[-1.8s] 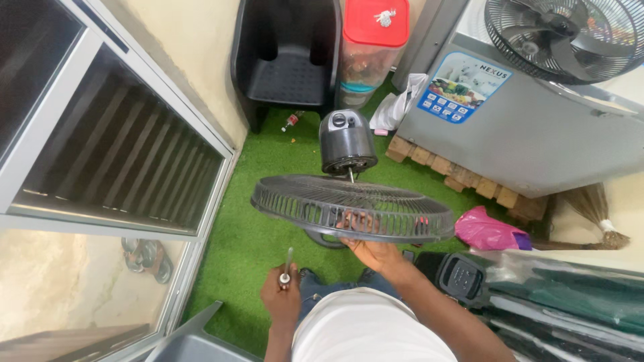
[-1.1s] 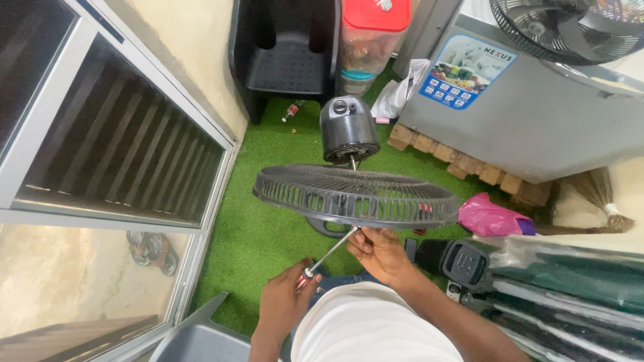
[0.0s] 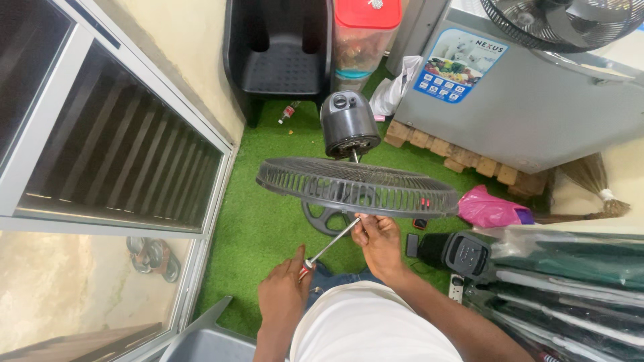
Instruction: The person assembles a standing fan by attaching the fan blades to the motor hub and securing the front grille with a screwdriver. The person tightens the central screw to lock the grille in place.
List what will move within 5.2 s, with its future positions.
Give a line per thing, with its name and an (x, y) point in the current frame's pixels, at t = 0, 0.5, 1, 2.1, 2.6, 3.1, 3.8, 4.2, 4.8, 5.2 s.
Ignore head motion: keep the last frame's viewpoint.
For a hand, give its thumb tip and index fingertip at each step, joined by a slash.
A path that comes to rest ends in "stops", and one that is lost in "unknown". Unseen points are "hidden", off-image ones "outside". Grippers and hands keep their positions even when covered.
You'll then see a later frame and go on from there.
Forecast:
screwdriver with stars-and-stripes handle: (312, 261) (318, 259) (318, 255) (325, 240) (344, 243) (332, 218) (317, 202) (344, 218) (339, 217) (334, 222)
dark grey rear fan grille: (356, 186) (359, 185) (355, 185) (351, 161) (357, 168) (359, 170) (353, 159) (352, 158) (351, 159) (345, 159)
left hand: (313, 271)/(301, 247) (325, 268)/(313, 247) (326, 264)/(315, 255) (337, 249)/(333, 241) (352, 254)/(347, 240) (342, 229)/(336, 214) (324, 217)/(318, 204) (352, 224)/(354, 223) (347, 222)/(350, 217) (342, 225)/(346, 228)
right hand: (364, 214)/(358, 218) (366, 211)/(365, 218) (362, 206)/(361, 211) (361, 151)/(352, 150) (364, 158)/(364, 152) (374, 157)/(372, 150) (370, 148)/(372, 156) (371, 145)/(369, 152) (368, 147)/(370, 157) (365, 150)/(364, 158)

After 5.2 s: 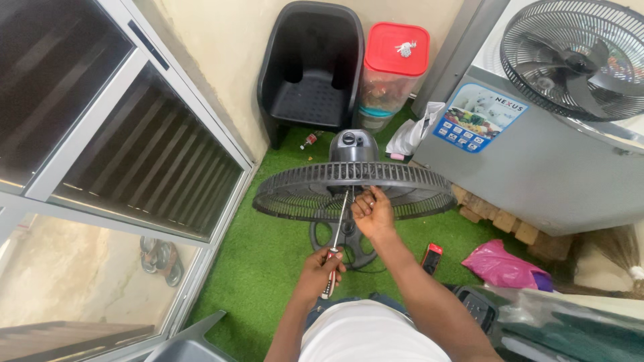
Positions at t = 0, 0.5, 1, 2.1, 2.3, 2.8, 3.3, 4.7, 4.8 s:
screwdriver with stars-and-stripes handle: (333, 250) (335, 239) (337, 236) (340, 233) (340, 233) (341, 233) (343, 231) stops
left hand: (340, 255)/(344, 258) (338, 247)/(341, 242) (338, 243)/(343, 245) (341, 239)/(346, 245) (343, 237)/(348, 243) (338, 235)/(344, 239) (345, 239)/(338, 239) (347, 238)/(344, 238) (339, 233)/(343, 237)

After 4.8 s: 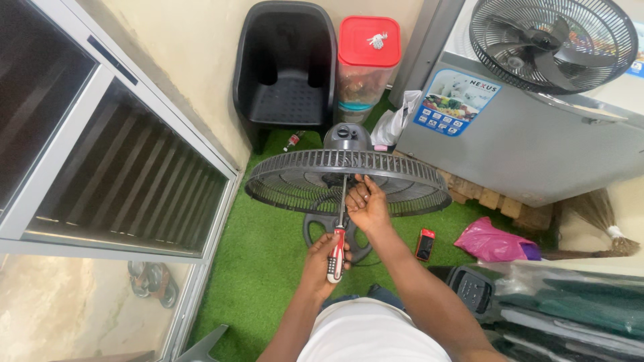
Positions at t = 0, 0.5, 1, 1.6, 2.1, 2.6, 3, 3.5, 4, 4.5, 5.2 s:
screwdriver with stars-and-stripes handle: (340, 228) (340, 227) (339, 227) (336, 226) (339, 225) (336, 226) (334, 226) (329, 239) (325, 248) (348, 258) (356, 264)
left hand: (336, 234)/(341, 238) (330, 237)/(348, 237) (331, 239)/(336, 231) (338, 236)/(343, 236) (341, 244)/(332, 226) (327, 240)/(339, 229) (337, 243)/(328, 223) (331, 260)/(322, 240) (325, 267)/(321, 248) (346, 278)/(344, 256) (350, 282)/(353, 261)
right hand: (367, 176)/(359, 179) (367, 176)/(359, 179) (368, 176)/(359, 178) (367, 175)/(358, 177) (368, 176)/(360, 178) (368, 176)/(359, 178) (369, 176)/(360, 178) (368, 179)/(366, 187) (365, 196)/(358, 195) (397, 216)/(386, 209) (410, 203)/(393, 197)

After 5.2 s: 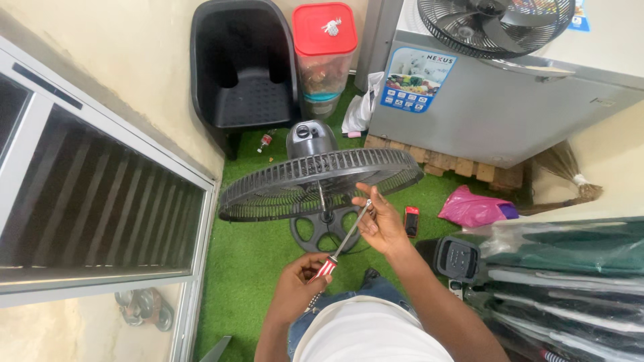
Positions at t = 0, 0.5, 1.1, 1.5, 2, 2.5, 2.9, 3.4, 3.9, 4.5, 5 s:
screwdriver with stars-and-stripes handle: (333, 259) (327, 263) (328, 259) (328, 256) (326, 252) (325, 249) (329, 236) (333, 231) (337, 228) (328, 236) (329, 235)
left hand: (329, 278)/(330, 257) (320, 277)/(325, 263) (324, 274)/(328, 258) (315, 262)/(323, 256) (322, 264)/(324, 253) (324, 262)/(327, 251) (331, 250)/(329, 238) (336, 242)/(334, 232) (337, 240)/(339, 231) (318, 252)/(326, 236) (332, 249)/(325, 235)
right hand: (379, 190)/(361, 187) (368, 193)/(353, 191) (370, 196)/(355, 194) (369, 192)/(355, 189) (363, 189)/(349, 189) (349, 200)/(342, 192) (364, 198)/(353, 197) (389, 193)/(389, 198) (398, 174)/(398, 175) (393, 208)/(398, 202) (396, 209)/(402, 202)

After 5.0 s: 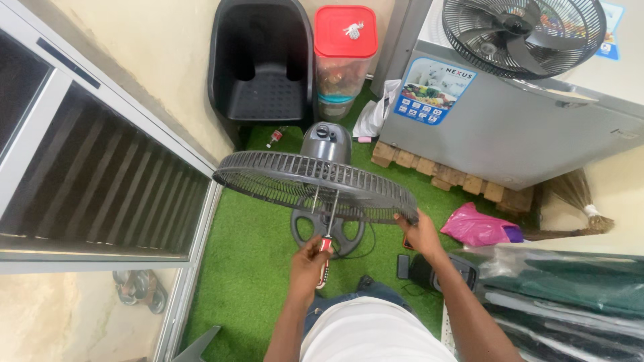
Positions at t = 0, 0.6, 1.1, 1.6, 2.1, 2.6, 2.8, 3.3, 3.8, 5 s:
screwdriver with stars-and-stripes handle: (327, 237) (324, 236) (326, 235) (326, 233) (322, 236) (331, 232) (331, 231) (336, 225) (327, 252) (280, 257)
grey standing fan motor head: (327, 146) (325, 145) (319, 145) (319, 145) (319, 145) (319, 145) (314, 147) (305, 148) stops
left hand: (328, 252)/(323, 237) (323, 249)/(323, 240) (327, 247)/(322, 237) (321, 244)/(330, 244) (325, 249)/(317, 241) (328, 248)/(328, 240) (338, 249)/(326, 237) (335, 245)/(338, 244) (327, 274)/(325, 267) (277, 279)/(281, 270)
right hand: (396, 217)/(403, 212) (398, 219)/(401, 216) (364, 241)/(365, 245) (343, 210)/(340, 214) (343, 217)/(340, 223) (345, 214)/(340, 224) (339, 216)/(339, 226) (340, 212)/(337, 221) (342, 205)/(335, 213) (316, 237)/(311, 229)

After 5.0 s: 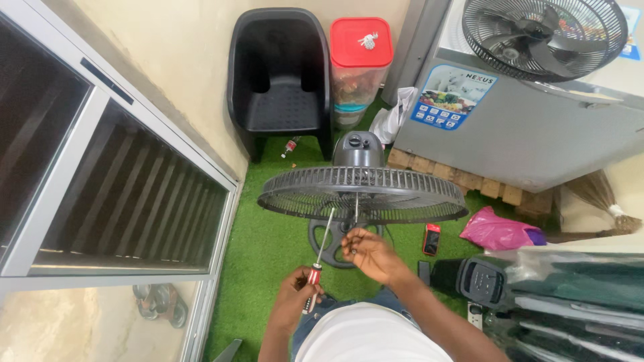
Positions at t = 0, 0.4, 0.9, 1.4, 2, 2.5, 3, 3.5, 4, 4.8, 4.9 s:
screwdriver with stars-and-stripes handle: (317, 265) (325, 261) (339, 260) (338, 265) (338, 265) (341, 263) (343, 265) (344, 267) stops
left hand: (315, 288)/(318, 278) (321, 285)/(325, 273) (331, 283)/(335, 269) (330, 287)/(337, 274) (330, 287)/(336, 275) (330, 286)/(339, 273) (334, 287)/(342, 275) (335, 287)/(341, 277) (336, 284)/(343, 287) stops
right hand: (353, 244)/(348, 236) (382, 206)/(366, 199) (385, 194)/(368, 191) (383, 199)/(363, 193) (378, 200)/(364, 203) (380, 195)/(372, 201) (383, 197)/(373, 198) (383, 197)/(369, 196) (386, 198)/(374, 198) (381, 200)/(361, 201) (382, 200)/(363, 199)

